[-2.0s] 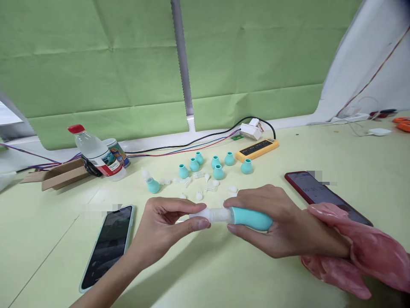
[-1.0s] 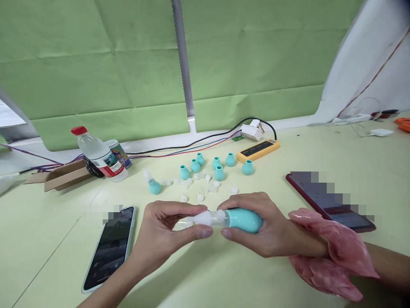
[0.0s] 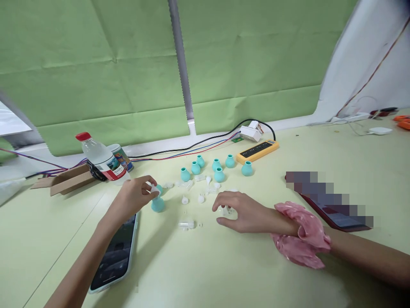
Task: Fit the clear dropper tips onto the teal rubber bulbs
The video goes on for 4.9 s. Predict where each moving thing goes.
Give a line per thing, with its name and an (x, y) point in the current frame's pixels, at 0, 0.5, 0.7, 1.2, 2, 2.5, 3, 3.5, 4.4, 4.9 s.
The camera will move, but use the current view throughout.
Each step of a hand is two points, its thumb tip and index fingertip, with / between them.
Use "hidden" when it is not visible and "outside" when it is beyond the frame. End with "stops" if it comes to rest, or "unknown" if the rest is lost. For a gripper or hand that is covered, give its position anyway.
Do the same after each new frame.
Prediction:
clear plastic connector tube: hidden (223, 211) (223, 211) (218, 218) (218, 223) (220, 221) (222, 212) (229, 231) (218, 226) (220, 222)
left hand: (161, 192)/(157, 188) (152, 186)/(148, 177) (175, 197)/(175, 188) (201, 222)/(200, 230) (215, 227)/(220, 227) (215, 222)/(223, 221) (213, 226)/(223, 206) (229, 240)/(236, 219) (226, 231)/(228, 226) (223, 222)/(228, 217)
right hand: (221, 219)/(215, 214) (232, 210)/(218, 202) (231, 213)/(219, 208) (219, 227)/(215, 214) (223, 232)/(217, 218) (225, 228)/(217, 215) (226, 217)/(221, 208) (235, 245)/(240, 238) (223, 200)/(216, 178) (221, 184)/(218, 169)

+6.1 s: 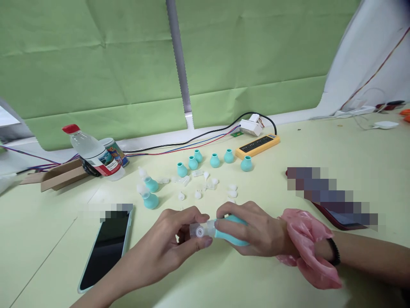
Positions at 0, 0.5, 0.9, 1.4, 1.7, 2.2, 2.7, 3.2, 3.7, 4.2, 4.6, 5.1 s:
teal rubber bulb: (233, 230) (232, 234) (224, 225) (224, 219) (229, 203) (225, 210) (227, 213) (228, 218) (229, 221) (235, 220) (231, 217) (234, 221)
clear plastic connector tube: (203, 229) (203, 238) (201, 228) (211, 209) (215, 189) (208, 201) (208, 210) (210, 210) (212, 214) (214, 221) (212, 219) (213, 226)
translucent white dropper tip: (181, 196) (181, 196) (181, 196) (181, 196) (185, 195) (193, 194) (194, 206) (196, 206) (196, 212) (199, 221) (199, 220) (198, 227)
left hand: (206, 238)/(206, 236) (208, 247)/(211, 242) (205, 241)/(213, 231) (178, 235)/(188, 226) (188, 203)/(193, 195) (192, 198)/(189, 191) (198, 214)/(197, 203) (198, 214)/(197, 202) (200, 221)/(200, 207) (206, 234)/(206, 224) (206, 230)/(206, 222) (205, 241)/(205, 230)
right hand: (230, 229)/(213, 230) (222, 251)/(210, 218) (215, 251)/(203, 224) (217, 219)/(212, 209) (217, 198)/(219, 195) (212, 210)/(214, 206) (211, 219)/(210, 213) (218, 219)/(211, 207) (221, 221)/(211, 212) (222, 228)/(214, 218) (219, 227)/(212, 218) (218, 237)/(213, 228)

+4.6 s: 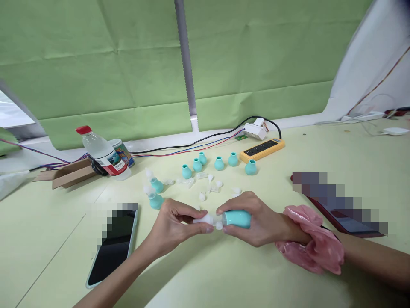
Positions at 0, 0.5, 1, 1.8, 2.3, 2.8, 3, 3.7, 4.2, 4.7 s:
teal rubber bulb: (237, 219) (240, 222) (224, 227) (167, 212) stops
clear plastic connector tube: (218, 221) (219, 228) (203, 226) (174, 211) (162, 204) stops
translucent white dropper tip: (205, 221) (205, 227) (187, 221) (158, 199) stops
clear plastic connector tube: hidden hidden hidden hidden hidden (233, 195) (231, 201) (222, 228) stops
left hand: (212, 231)/(212, 223) (212, 241)/(212, 231) (199, 229)/(198, 221) (167, 192)/(165, 184) (186, 219)/(200, 212) (229, 231)/(237, 220) (231, 218)/(236, 221) (217, 234)/(221, 224) (218, 234)/(226, 230) (216, 235)/(224, 235)
right hand: (225, 228)/(219, 219) (225, 238)/(220, 229) (221, 244)/(208, 223) (227, 202)/(222, 199) (238, 204)/(231, 209) (229, 199)/(223, 190) (216, 193)/(213, 185) (223, 234)/(220, 233) (224, 236)/(222, 234) (226, 235)/(223, 236)

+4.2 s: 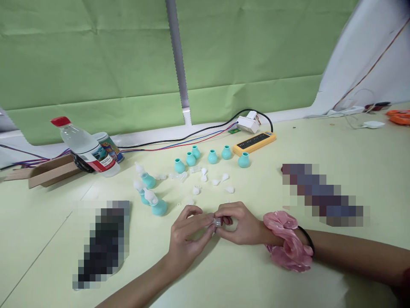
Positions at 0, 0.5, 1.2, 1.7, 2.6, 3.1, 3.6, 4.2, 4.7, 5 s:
teal rubber bulb: (244, 161) (244, 161) (244, 161) (244, 161) (244, 161) (244, 159) (242, 174) (228, 218) (228, 226) (231, 228)
clear plastic connector tube: (217, 222) (218, 222) (212, 224) (211, 232) (206, 222) (206, 219) (205, 218) (210, 219) (213, 227) (217, 233)
left hand: (212, 227)/(219, 223) (210, 228)/(218, 227) (220, 232)/(216, 213) (220, 236)/(213, 241) (214, 229)/(213, 228) (213, 224)/(214, 210) (213, 222)/(206, 218) (214, 227)/(214, 215) (216, 234)/(220, 229) (217, 243)/(227, 228)
right hand: (218, 228)/(216, 227) (220, 227)/(217, 228) (221, 228)/(213, 222) (222, 230)/(214, 229) (223, 220)/(215, 200) (245, 166)/(244, 148) (236, 179)/(233, 171) (227, 219)/(228, 218) (229, 228)/(230, 228) (233, 243)/(239, 239)

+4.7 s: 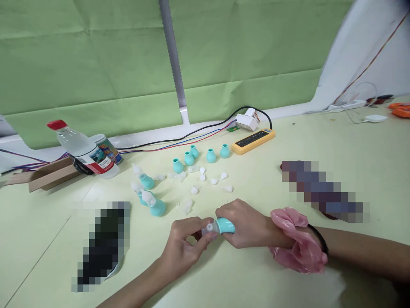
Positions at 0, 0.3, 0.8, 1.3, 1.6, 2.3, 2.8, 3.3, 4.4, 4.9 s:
teal rubber bulb: (225, 226) (228, 229) (223, 217) (227, 211) (229, 208) (228, 211) (229, 212) (245, 159) hidden (243, 162)
clear plastic connector tube: (210, 228) (214, 234) (207, 218) (213, 205) (216, 202) (215, 203) (216, 203) (240, 152) hidden hidden
translucent white dropper tip: (195, 190) (195, 190) (195, 190) (199, 192) (207, 195) (207, 196) (206, 196) (236, 147) hidden hidden
left hand: (212, 235)/(217, 230) (214, 243)/(223, 228) (189, 204)/(192, 188) (203, 195)/(202, 189) (210, 198)/(210, 191) (213, 199)/(209, 195) (213, 200)/(211, 196) (203, 195)/(194, 175) (179, 171)/(163, 162) (197, 197)/(188, 180)
right hand: (227, 228)/(228, 228) (230, 243)/(235, 239) (214, 231)/(213, 229) (215, 216)/(220, 218) (216, 212)/(221, 215) (216, 211)/(222, 216) (216, 210)/(221, 214) (236, 155)/(235, 154) unknown

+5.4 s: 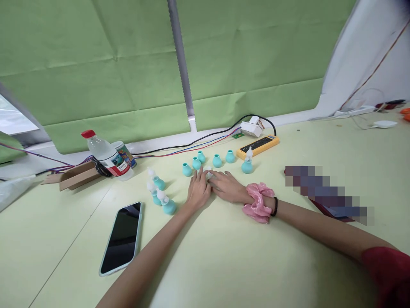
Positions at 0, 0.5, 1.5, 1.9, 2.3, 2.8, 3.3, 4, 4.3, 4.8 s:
clear plastic connector tube: hidden hidden (237, 191) (229, 200) (225, 206) (226, 207) (226, 208) (224, 209) (226, 208) (226, 206)
left hand: (206, 183)/(209, 172) (204, 189)/(212, 180) (230, 205)/(232, 208) (227, 211)/(229, 214) (224, 214)/(226, 213) (220, 213)/(221, 211) (221, 214)/(222, 213) (222, 216)/(224, 212) (218, 218)/(221, 206) (214, 223)/(222, 201)
right hand: (213, 187)/(210, 182) (234, 195)/(225, 188) (238, 197)/(236, 185) (232, 204)/(227, 196) (231, 211)/(224, 199) (230, 217)/(225, 203) (228, 218)/(225, 205) (228, 218)/(223, 207) (228, 209)/(226, 207) (229, 203)/(228, 206)

